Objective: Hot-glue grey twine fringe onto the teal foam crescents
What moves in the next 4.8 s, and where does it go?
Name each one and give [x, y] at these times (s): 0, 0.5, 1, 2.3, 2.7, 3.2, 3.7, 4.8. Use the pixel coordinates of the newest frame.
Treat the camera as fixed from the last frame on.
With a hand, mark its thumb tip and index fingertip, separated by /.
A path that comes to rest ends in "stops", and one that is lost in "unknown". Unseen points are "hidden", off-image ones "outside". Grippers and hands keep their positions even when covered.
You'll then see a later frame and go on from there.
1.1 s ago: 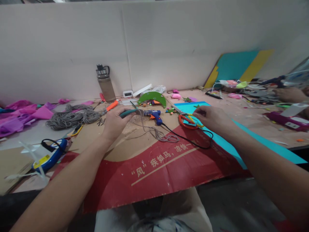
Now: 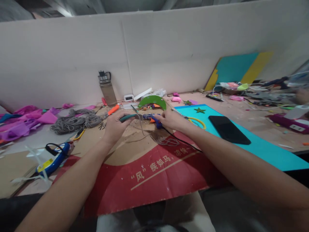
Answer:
teal foam crescent partly wrapped in twine: [132, 116] [130, 113] [127, 113] [127, 113] [127, 113] [126, 114] stops
blue hot glue gun: [154, 119] [157, 101] [158, 99] [154, 103] stops
left hand: [134, 118]/[134, 117] [131, 115]/[130, 115] [128, 115]/[127, 114] [129, 115]/[128, 114] [128, 115]/[128, 113] [125, 116]/[126, 114] stops
right hand: [155, 116]/[162, 122] [157, 113]/[159, 109] [156, 111]/[157, 105] [156, 114]/[153, 105] [156, 114]/[153, 104] [156, 114]/[154, 106] stops

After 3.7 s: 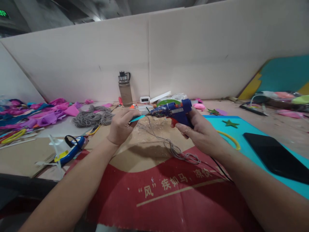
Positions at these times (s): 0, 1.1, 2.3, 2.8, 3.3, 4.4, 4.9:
teal foam crescent partly wrapped in twine: [141, 117] [142, 118] [143, 120] [140, 116] [146, 121] [156, 128] [156, 134]
left hand: [141, 118]/[141, 116] [141, 119]/[141, 117] [142, 121]/[144, 119] [139, 117]/[139, 115] [146, 122]/[147, 119] [158, 132]/[155, 128] [158, 137]/[160, 136]

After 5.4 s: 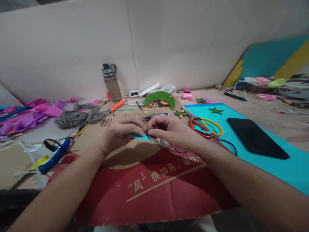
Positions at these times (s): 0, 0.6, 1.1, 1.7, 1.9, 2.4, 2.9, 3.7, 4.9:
teal foam crescent partly wrapped in twine: [144, 137] [145, 138] [146, 127] [143, 119] [144, 121] [146, 121] [147, 123] [147, 125] [147, 121]
left hand: [142, 134]/[145, 137] [144, 136]/[150, 137] [149, 130]/[149, 127] [149, 124]/[147, 121] [150, 125]/[147, 122] [149, 124]/[143, 123] [150, 125]/[144, 127] [150, 126]/[144, 127] [151, 124]/[149, 123]
right hand: [147, 132]/[148, 133] [147, 135]/[150, 135] [151, 121]/[150, 121] [150, 122]/[149, 117] [148, 121]/[150, 120] [156, 111]/[153, 122] [152, 118]/[154, 121] [153, 119]/[155, 122] [148, 128]/[148, 129]

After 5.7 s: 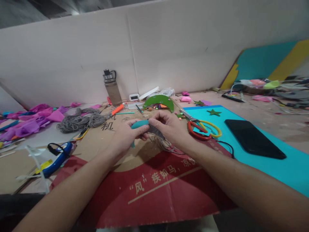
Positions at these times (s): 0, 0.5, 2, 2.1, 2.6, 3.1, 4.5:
teal foam crescent partly wrapped in twine: [146, 124] [147, 124] [146, 126] [148, 121] [138, 122] [145, 128] [132, 122]
left hand: [151, 126]/[148, 126] [152, 127]/[149, 128] [150, 129]/[146, 124] [146, 124]/[139, 116] [145, 122]/[142, 125] [149, 130]/[148, 128] [136, 121]/[133, 121]
right hand: [148, 119]/[153, 125] [150, 116]/[153, 123] [148, 126]/[151, 128] [154, 122]/[154, 125] [146, 131]/[145, 126] [152, 123]/[150, 128] unknown

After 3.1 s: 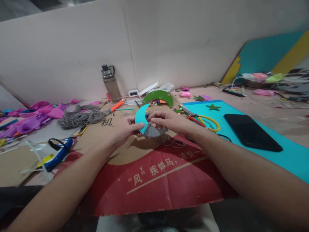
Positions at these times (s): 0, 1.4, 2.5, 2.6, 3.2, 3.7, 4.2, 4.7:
teal foam crescent partly wrapped in twine: [142, 123] [130, 117] [125, 114] stops
left hand: [147, 125]/[146, 123] [134, 116]/[131, 116] [128, 113]/[127, 114] [128, 113]/[127, 114] [127, 113]/[127, 113] [128, 113]/[128, 113] stops

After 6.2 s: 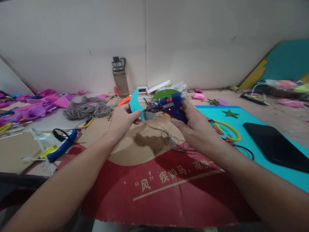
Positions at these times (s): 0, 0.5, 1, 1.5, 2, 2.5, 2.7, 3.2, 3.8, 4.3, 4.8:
teal foam crescent partly wrapped in twine: [138, 110] [139, 110] [141, 112] [148, 116] [149, 119] [151, 119] [153, 118] [157, 116] stops
blue hot glue gun: [171, 104] [173, 103] [180, 96] [162, 115] [162, 115] [162, 115] [162, 115] hidden hidden hidden hidden
loose grey twine strand: [173, 141] [173, 141] [173, 141] [173, 141] [175, 142] [174, 141] [175, 141] [175, 142] [180, 144] [181, 144] [177, 142]
left hand: [142, 111]/[142, 112] [143, 111]/[142, 112] [146, 112]/[143, 114] [154, 117]/[149, 118] [153, 120]/[149, 122] [157, 121]/[154, 124] [158, 118]/[155, 124] [161, 130]/[159, 122] [162, 132]/[160, 122] [161, 133]/[157, 130] [162, 127]/[161, 126]
right hand: [172, 116]/[168, 104] [173, 117]/[171, 99] [177, 111]/[178, 101] [180, 98]/[173, 102] [161, 122]/[161, 124] [158, 121]/[159, 123] [159, 121]/[158, 124] [162, 116]/[164, 122] [165, 118]/[170, 124] stops

